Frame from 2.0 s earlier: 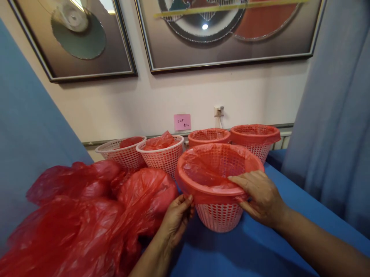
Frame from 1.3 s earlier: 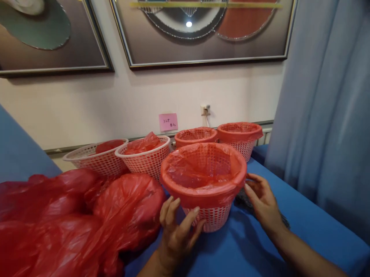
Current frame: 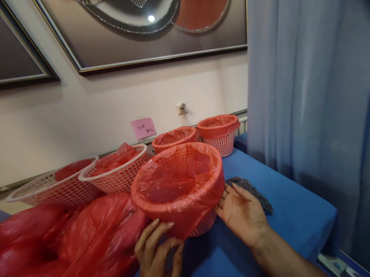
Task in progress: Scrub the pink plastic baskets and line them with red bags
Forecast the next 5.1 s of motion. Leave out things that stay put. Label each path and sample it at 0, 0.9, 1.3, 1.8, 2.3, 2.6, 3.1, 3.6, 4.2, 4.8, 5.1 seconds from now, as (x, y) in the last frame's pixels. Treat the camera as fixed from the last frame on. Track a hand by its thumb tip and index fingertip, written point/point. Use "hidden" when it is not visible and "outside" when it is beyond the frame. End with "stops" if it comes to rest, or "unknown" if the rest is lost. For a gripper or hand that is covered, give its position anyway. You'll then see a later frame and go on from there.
pink plastic basket: (182, 195) (153, 217) (150, 224) hidden (159, 234) (176, 206) (228, 134) (259, 152) (252, 152) stops
red plastic liner bag: (178, 185) (164, 194) hidden (152, 200) hidden (154, 205) (226, 119) (257, 139) (250, 139) (246, 139) (247, 139)
left hand: (173, 241)/(178, 244) (141, 208)/(147, 195) (170, 176)/(167, 180) (186, 200)/(172, 210) (185, 208)/(179, 194) (158, 227)/(162, 223) (182, 223)/(185, 220) (190, 226)/(193, 228) (192, 228)/(194, 234) stops
right hand: (230, 184)/(225, 185) (214, 187)/(206, 171) (206, 195)/(204, 185) (206, 197)/(206, 188) (213, 180)/(208, 167) (217, 171)/(214, 171) (286, 129)/(284, 122) (285, 143)/(287, 140) (278, 144)/(280, 137) (283, 147)/(276, 131) (234, 163)/(224, 157)

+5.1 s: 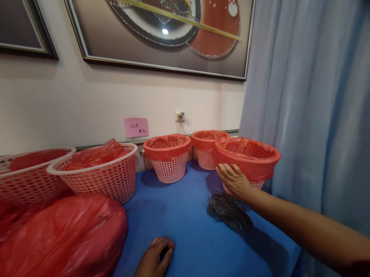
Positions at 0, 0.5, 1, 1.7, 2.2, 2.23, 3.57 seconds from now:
pink plastic basket: (246, 168) (244, 168) (236, 180) stops
red plastic liner bag: (247, 155) (244, 157) (232, 165) stops
pale pink plastic basket: (98, 175) (98, 175) (98, 175) (98, 175) (105, 185) (104, 184) (192, 223)
crumpled red plastic bag: (96, 157) (96, 157) (96, 157) (96, 157) (96, 157) (96, 157) (189, 216)
left hand: (173, 247)/(174, 256) (172, 251)/(174, 257) (172, 270)/(178, 268) outside/(95, 266) (97, 188)/(98, 174) (98, 187)/(98, 176) outside
right hand: (225, 178)/(216, 171) (226, 183)/(224, 183) (178, 235)/(173, 237) (180, 258)/(175, 260) (179, 252)/(173, 255) (179, 252)/(173, 255) (247, 214)/(228, 185)

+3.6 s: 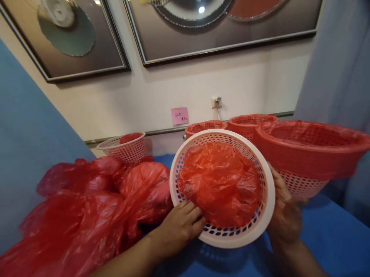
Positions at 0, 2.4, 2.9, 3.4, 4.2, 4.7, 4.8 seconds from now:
pale pink plastic basket: (222, 189) hidden (215, 183) (211, 172) (210, 176) (208, 177) (211, 174)
crumpled red plastic bag: (220, 183) hidden (160, 154) stops
dark grey scrubbing cloth: (263, 197) (263, 197) (263, 197) (263, 197) (262, 193) (220, 175) (202, 188)

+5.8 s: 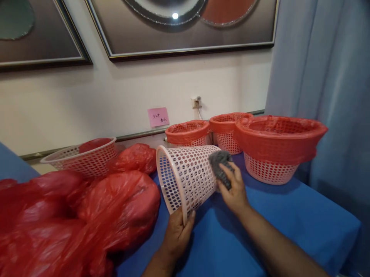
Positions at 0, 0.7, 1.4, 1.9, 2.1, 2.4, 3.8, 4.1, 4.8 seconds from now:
pale pink plastic basket: (188, 176) (189, 173) (195, 171) (193, 174) (197, 171) (194, 175) (192, 172) (194, 170) (195, 170)
dark grey scrubbing cloth: (221, 167) (198, 191) (193, 201) (230, 165) (193, 203) (225, 169) (233, 169) (193, 200) (197, 198)
left hand: (195, 211)/(201, 202) (193, 216)/(195, 206) (198, 216)/(200, 211) (192, 212)/(196, 207) (197, 216)/(198, 206) (188, 209)/(190, 199) (191, 211)/(195, 202) (195, 213)/(196, 208) (196, 211)/(196, 206)
right hand: (221, 181)/(220, 165) (208, 213)/(198, 198) (206, 227)/(191, 216) (228, 176)/(230, 163) (206, 230)/(190, 218) (224, 181)/(225, 167) (229, 174)/(235, 163) (207, 220)/(195, 204) (207, 227)/(193, 213)

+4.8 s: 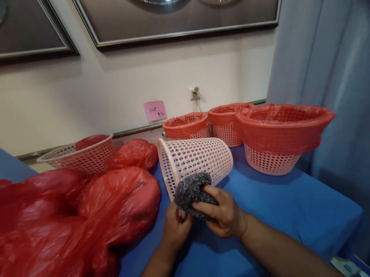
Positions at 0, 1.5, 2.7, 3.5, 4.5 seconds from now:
dark grey scrubbing cloth: (194, 195) (192, 190) (196, 188) (196, 187) (229, 162)
right hand: (207, 221)/(191, 209) (206, 212)/(190, 202) (207, 216)/(193, 204) (208, 207)/(195, 194) (226, 171)/(227, 156)

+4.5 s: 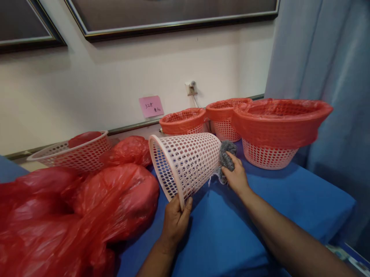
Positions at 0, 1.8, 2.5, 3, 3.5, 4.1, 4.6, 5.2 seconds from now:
pale pink plastic basket: (185, 164) (189, 163) (189, 163) (188, 162) (192, 158) (190, 157) (190, 159) (189, 162)
dark grey scrubbing cloth: (227, 158) (231, 158) (232, 158) (225, 158) (197, 183) (197, 180) (223, 155) (233, 157)
left hand: (191, 198)/(194, 189) (192, 202)/(198, 201) (195, 202)/(198, 194) (190, 203)/(196, 200) (196, 202)/(196, 199) (195, 201)/(198, 195) unknown
right hand: (224, 167)/(225, 152) (226, 166)/(227, 152) (227, 164)/(229, 151) (223, 169)/(224, 154) (211, 210)/(193, 200) (212, 199)/(199, 185) (223, 173)/(221, 157) (227, 167)/(228, 152)

